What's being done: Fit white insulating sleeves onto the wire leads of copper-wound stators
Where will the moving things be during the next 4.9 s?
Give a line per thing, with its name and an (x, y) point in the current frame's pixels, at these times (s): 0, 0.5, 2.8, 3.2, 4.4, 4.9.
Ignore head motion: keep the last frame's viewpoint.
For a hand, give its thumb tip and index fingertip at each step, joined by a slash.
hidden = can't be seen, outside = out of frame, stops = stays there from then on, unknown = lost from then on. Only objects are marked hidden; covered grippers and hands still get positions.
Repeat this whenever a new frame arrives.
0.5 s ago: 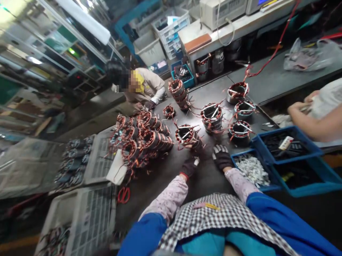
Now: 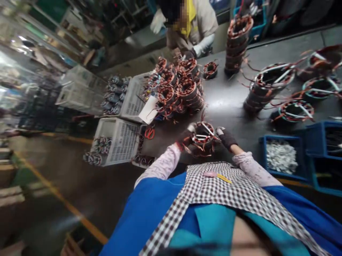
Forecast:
copper-wound stator: (204, 134) (204, 139) (201, 143) (197, 143) hidden (224, 138)
stack of copper-wound stators: (204, 145) (210, 151) stops
left hand: (198, 128)/(199, 128) (209, 138)/(210, 134) (207, 143)/(212, 140) (203, 132)/(208, 128) unknown

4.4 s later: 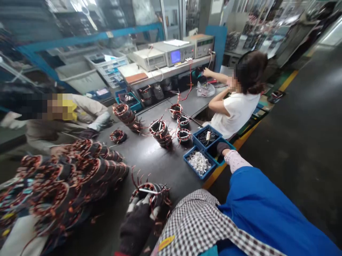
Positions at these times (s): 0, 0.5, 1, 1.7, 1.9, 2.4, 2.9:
copper-wound stator: hidden (147, 196) (151, 200) (147, 201) (147, 206) (148, 203) (143, 210)

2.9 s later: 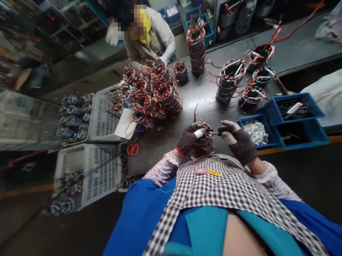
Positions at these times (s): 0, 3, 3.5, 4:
left hand: (211, 131)/(207, 128) (196, 131)/(193, 125) unknown
right hand: (218, 132)/(215, 126) (208, 134)/(208, 135) (295, 131)/(289, 130) (282, 128)/(278, 124)

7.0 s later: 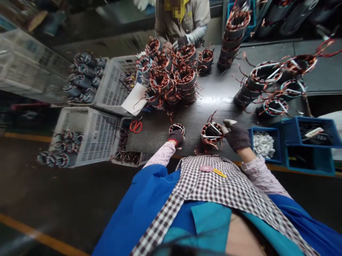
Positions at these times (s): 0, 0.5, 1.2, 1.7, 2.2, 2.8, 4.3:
copper-wound stator: (212, 133) (211, 133) (209, 134) (212, 132) (210, 134) (209, 134) (219, 138)
left hand: (182, 137)/(182, 133) (209, 142)/(209, 136) (209, 140)/(211, 134) (209, 137)/(210, 133) (204, 145)/(205, 139) (212, 135)/(207, 141) (219, 149)/(221, 142)
right hand: (220, 127)/(221, 122) (212, 122)/(209, 122) (211, 120)/(211, 123) (212, 127)/(213, 128) (212, 128)/(212, 125) (212, 128)/(210, 127) unknown

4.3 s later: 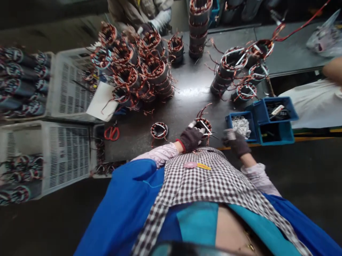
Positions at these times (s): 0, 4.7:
copper-wound stator: (202, 129) (168, 116)
stack of copper-wound stators: (202, 140) (196, 132)
left hand: (203, 140)/(205, 134) (193, 134)/(197, 130)

